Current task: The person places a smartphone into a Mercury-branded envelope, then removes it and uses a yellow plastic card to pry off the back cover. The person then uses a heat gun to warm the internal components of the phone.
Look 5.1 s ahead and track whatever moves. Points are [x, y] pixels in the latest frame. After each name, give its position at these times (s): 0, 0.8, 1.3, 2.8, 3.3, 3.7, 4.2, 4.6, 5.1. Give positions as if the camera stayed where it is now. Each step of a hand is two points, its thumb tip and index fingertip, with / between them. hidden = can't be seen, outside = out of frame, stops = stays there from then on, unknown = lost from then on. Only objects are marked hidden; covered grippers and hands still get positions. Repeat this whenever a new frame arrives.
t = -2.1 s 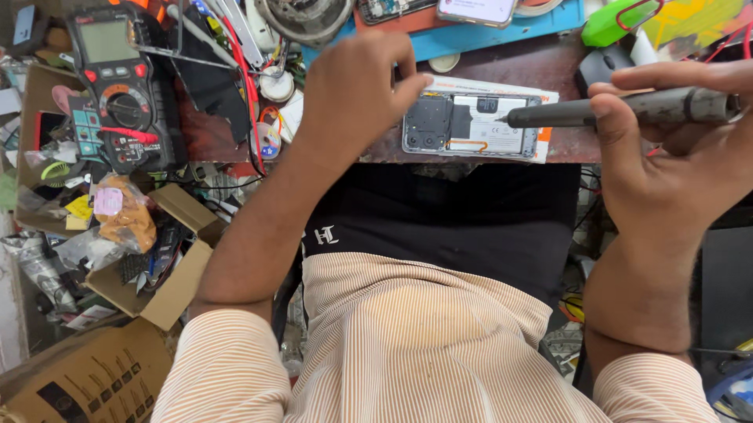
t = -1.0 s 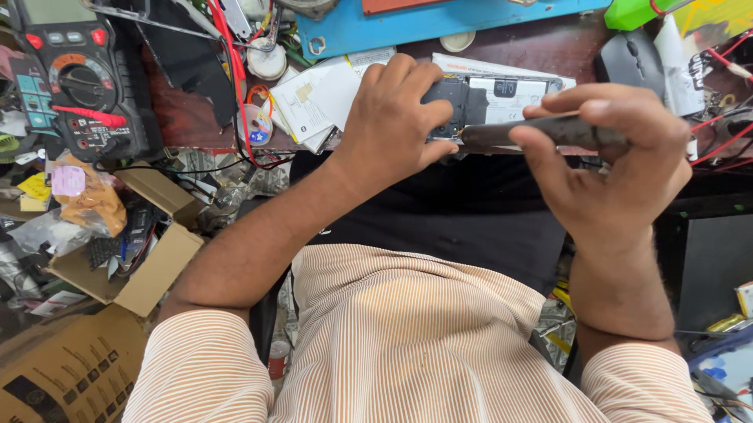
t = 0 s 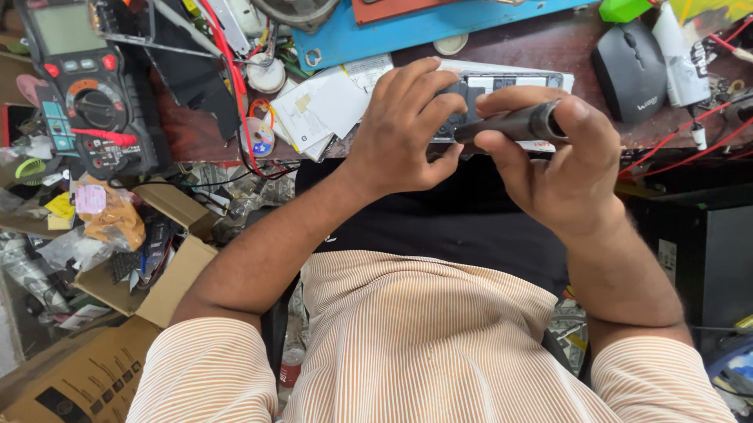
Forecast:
smartphone with back cover removed: [485, 96] [488, 107] [488, 107] [487, 106] [487, 90] [489, 85] [490, 87] [489, 89] [465, 98]
grey pen-shaped electric screwdriver: [515, 125] [619, 102] [633, 90] [617, 89] [616, 96] [587, 107] [681, 48] [651, 62] [614, 78]
left hand: [456, 145]/[455, 108] [456, 116]/[450, 107] outside [429, 154]/[435, 87] [430, 148]/[430, 80] [429, 148]/[426, 76] [429, 146]/[419, 73] [424, 144]/[415, 78] [401, 141]/[397, 73]
right hand: [478, 138]/[560, 96] [625, 98]/[683, 69] [663, 84]/[666, 61] [632, 81]/[644, 61] [626, 96]/[634, 74] [588, 118]/[648, 70] [739, 55]/[716, 50] unknown

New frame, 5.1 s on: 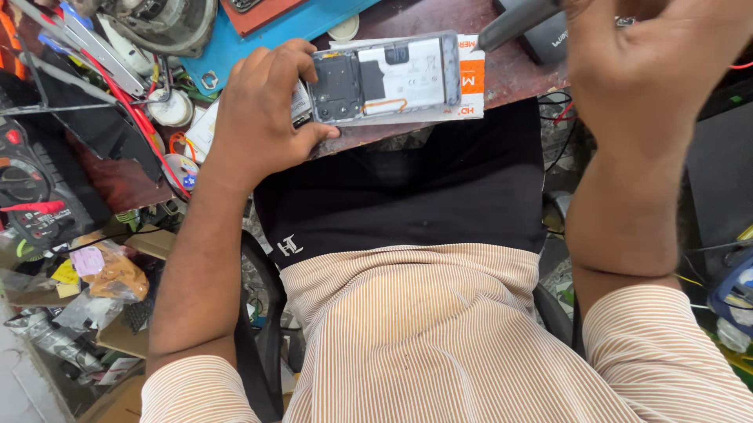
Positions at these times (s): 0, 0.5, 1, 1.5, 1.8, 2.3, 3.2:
smartphone with back cover removed: [384, 79] [384, 90] [384, 91] [384, 94] [391, 91] stops
grey pen-shaped electric screwdriver: [524, 19] [488, 27] [482, 30] [467, 41] [475, 31] [478, 28] [516, 46]
left hand: [339, 137]/[308, 70] [334, 141]/[310, 83] [336, 143]/[311, 84] [334, 143]/[311, 86] [344, 144]/[323, 82] [356, 122]/[316, 78] [359, 108]/[369, 88]
right hand: outside [541, 3]/[554, 2] [526, 10]/[541, 11] [502, 26]/[514, 30] [517, 17]/[527, 24] [526, 11]/[535, 24] [552, 43]/[545, 67]

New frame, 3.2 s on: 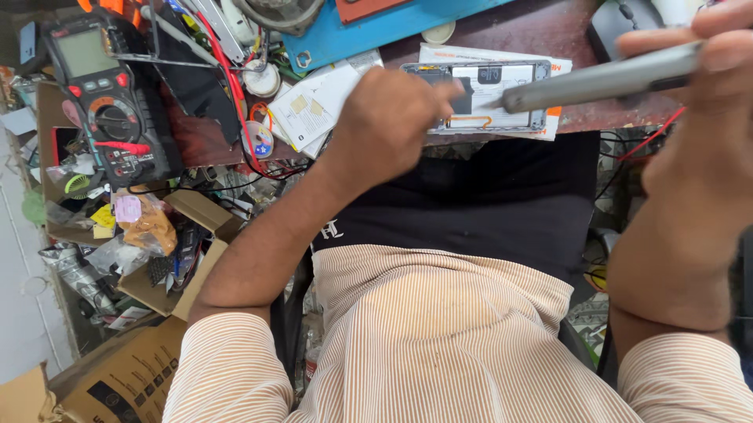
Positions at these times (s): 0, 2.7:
left hand: [439, 112]/[454, 93] [470, 156]/[439, 73]
right hand: [660, 81]/[641, 104] [576, 19]/outside

